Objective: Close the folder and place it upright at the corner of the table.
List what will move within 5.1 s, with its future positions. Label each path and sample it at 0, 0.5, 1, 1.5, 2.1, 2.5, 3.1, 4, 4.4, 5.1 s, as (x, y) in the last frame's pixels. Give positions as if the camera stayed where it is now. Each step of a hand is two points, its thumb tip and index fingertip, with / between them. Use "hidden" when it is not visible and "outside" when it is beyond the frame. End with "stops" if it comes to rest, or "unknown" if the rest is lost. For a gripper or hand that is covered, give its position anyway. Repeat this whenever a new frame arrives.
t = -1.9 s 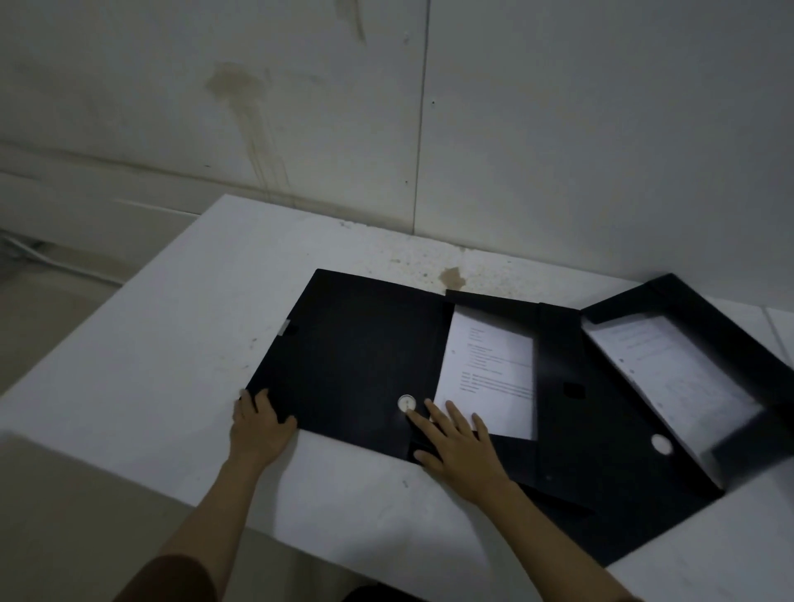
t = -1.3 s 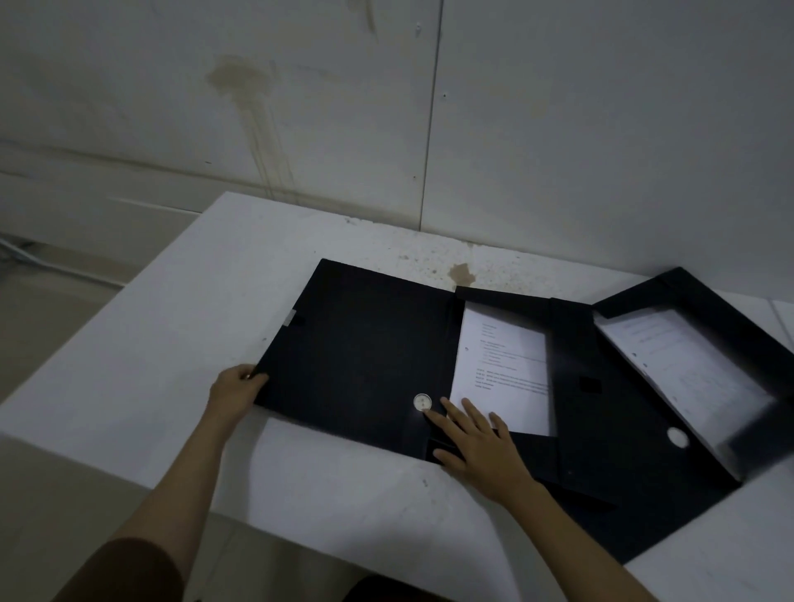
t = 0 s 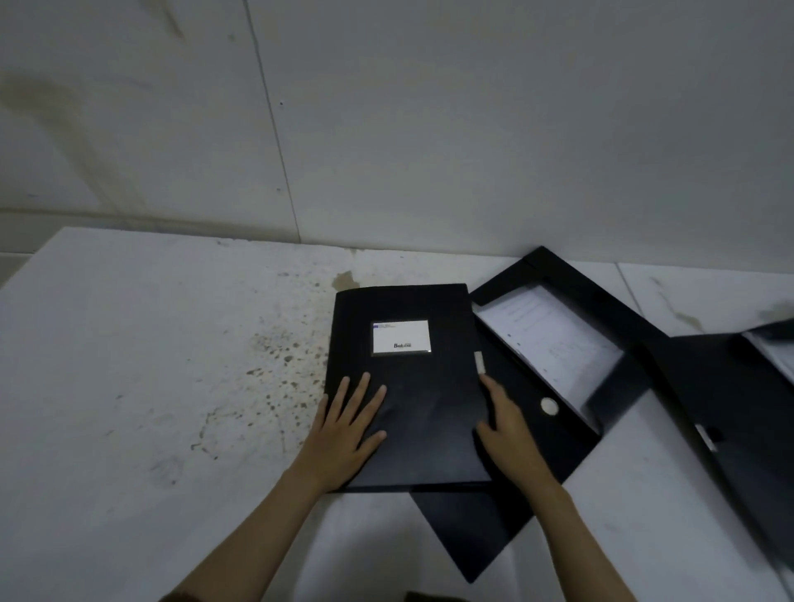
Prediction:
black box folder: (407, 387) (404, 389) (402, 387) (399, 382) (355, 308) (219, 239) outside (39, 178) (61, 173) (39, 171)
left hand: (384, 427)/(366, 377) (392, 427)/(381, 392) (356, 396)/(326, 367) (353, 361)/(332, 358) (324, 311)/(294, 283) (167, 288)/(95, 258) outside outside outside outside
right hand: (478, 420)/(476, 371) (449, 397)/(471, 360) (446, 397)/(467, 360) (459, 394)/(468, 358) (336, 364)/(367, 276) (122, 384)/(189, 254) outside outside outside outside

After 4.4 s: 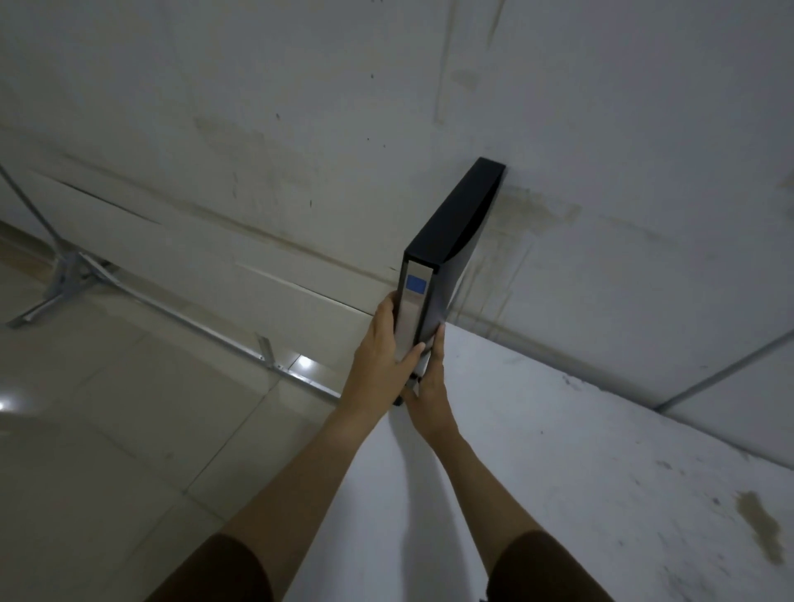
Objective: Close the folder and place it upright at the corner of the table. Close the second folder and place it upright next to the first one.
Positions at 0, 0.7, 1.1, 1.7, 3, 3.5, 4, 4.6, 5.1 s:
black box folder: (444, 267) (437, 266) (429, 284) stops
left hand: (424, 342)/(394, 293) (434, 334)/(383, 279) (455, 414)/(457, 380) outside outside outside outside outside outside
right hand: (399, 380)/(437, 327) (401, 379)/(455, 326) (468, 437)/(516, 382) outside outside outside outside outside outside

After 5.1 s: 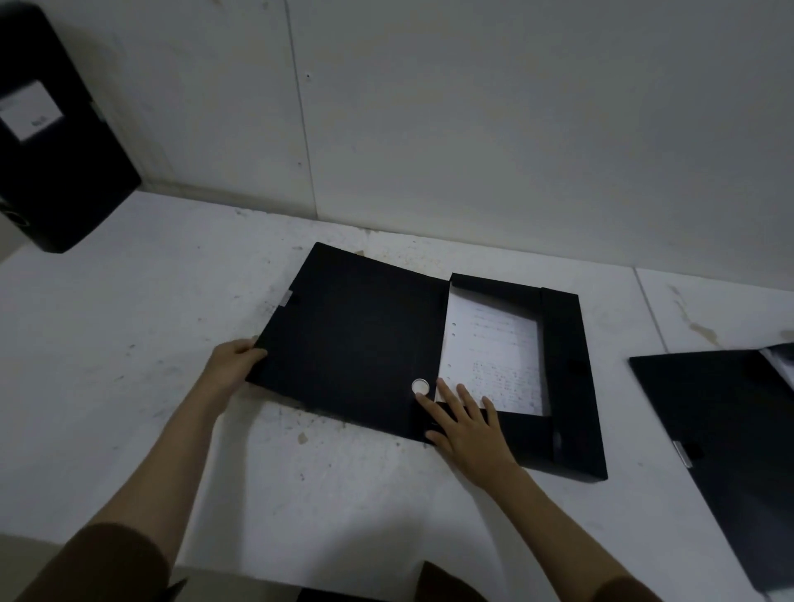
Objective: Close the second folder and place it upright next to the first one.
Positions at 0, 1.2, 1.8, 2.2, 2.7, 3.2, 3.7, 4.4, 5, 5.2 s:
black box folder: (434, 356) (505, 376) (494, 382) (493, 382) (485, 390) (425, 325) (297, 237) (138, 169) (121, 157) (134, 179)
left hand: (265, 347)/(274, 348) (490, 404)/(489, 357) (488, 409)/(492, 364) (480, 384)/(453, 347) (460, 370)/(431, 365) (387, 326)/(369, 314) (244, 273)/(197, 264) outside outside (12, 191)/outside
right hand: (428, 433)/(423, 392) (589, 409)/(606, 377) (548, 373)/(584, 350) (547, 373)/(581, 349) (547, 382)/(586, 367) (489, 331)/(522, 299) (250, 366)/(269, 255) outside outside/(29, 174) (20, 249)/(53, 192)

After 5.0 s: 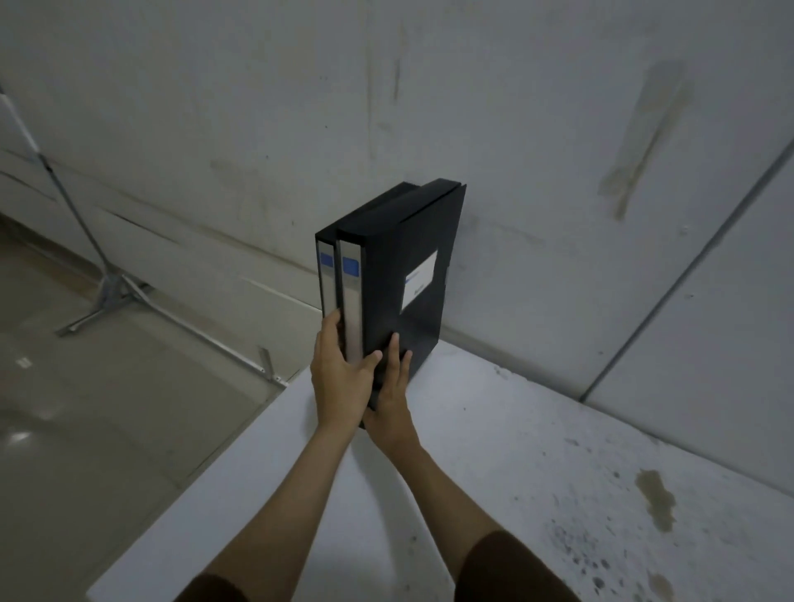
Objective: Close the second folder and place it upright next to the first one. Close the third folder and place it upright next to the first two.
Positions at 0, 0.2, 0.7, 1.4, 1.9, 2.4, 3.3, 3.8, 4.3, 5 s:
black box folder: (399, 292) (396, 309) (399, 296) (404, 288) (400, 287) (401, 283) (371, 272) (371, 272) hidden hidden
left hand: (382, 353)/(347, 313) (380, 361)/(347, 324) (379, 344)/(338, 306) (380, 333)/(334, 300) (381, 337)/(331, 298) (370, 337)/(323, 292) (547, 505)/(569, 503) outside outside outside
right hand: (348, 399)/(390, 341) (348, 401)/(388, 349) (361, 356)/(394, 337) (354, 360)/(388, 330) (361, 353)/(392, 322) (351, 340)/(397, 304) (658, 570)/(648, 574) outside outside unknown

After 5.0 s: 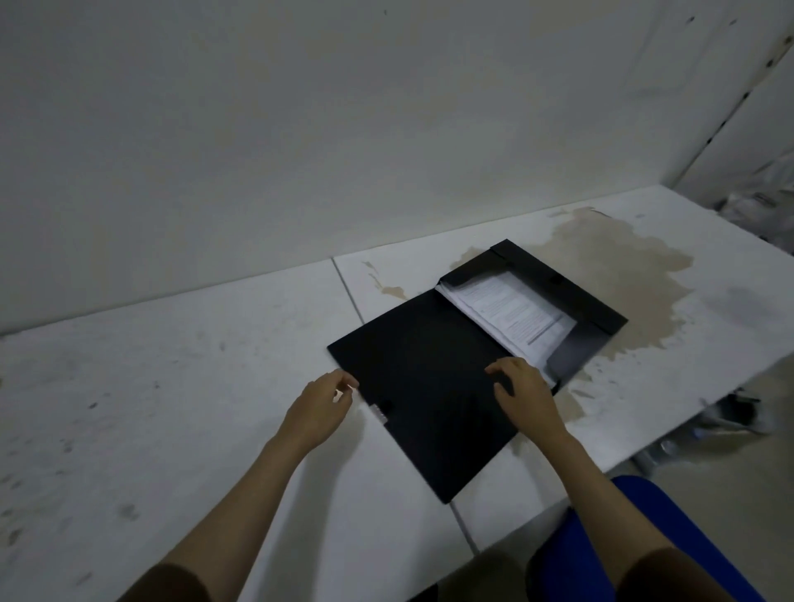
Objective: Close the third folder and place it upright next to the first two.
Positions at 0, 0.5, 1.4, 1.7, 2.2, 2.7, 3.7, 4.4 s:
black box folder: (478, 354) (484, 354) (373, 332) (339, 354) (421, 333) (415, 342) (407, 354) (404, 378)
left hand: (350, 389)/(358, 383) (394, 398)/(369, 379) (220, 375)/(205, 361) (186, 377)/(180, 355) (421, 367)/(407, 319) (397, 379)/(371, 343) (397, 383)/(382, 350) (356, 375)/(327, 384)
right hand: (503, 386)/(492, 371) (562, 379)/(535, 359) (416, 437)/(395, 406) (356, 443)/(335, 412) (388, 284)/(380, 249) (464, 349)/(458, 312) (437, 351)/(453, 319) (441, 362)/(455, 356)

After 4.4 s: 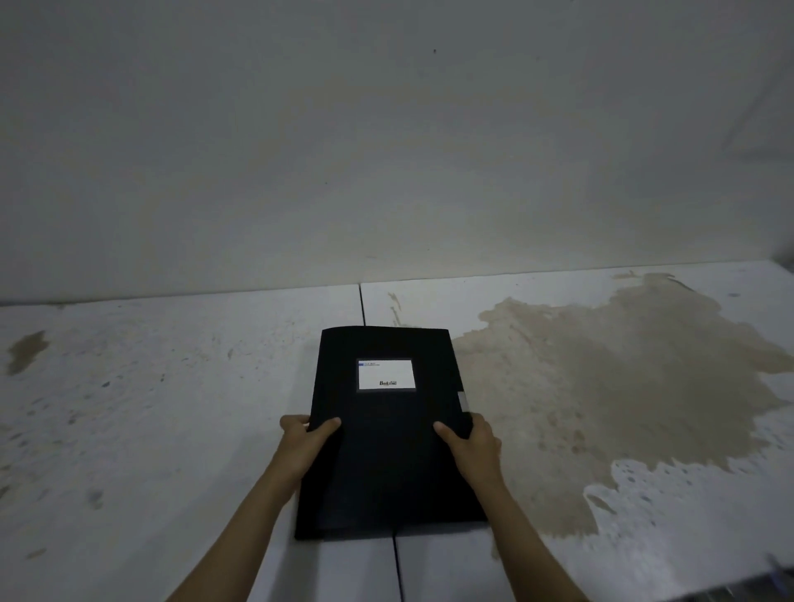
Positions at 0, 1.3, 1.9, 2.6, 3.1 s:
black box folder: (388, 432) outside outside outside outside
left hand: (337, 417)/(309, 418) outside outside outside outside
right hand: (433, 424)/(454, 420) outside outside outside outside

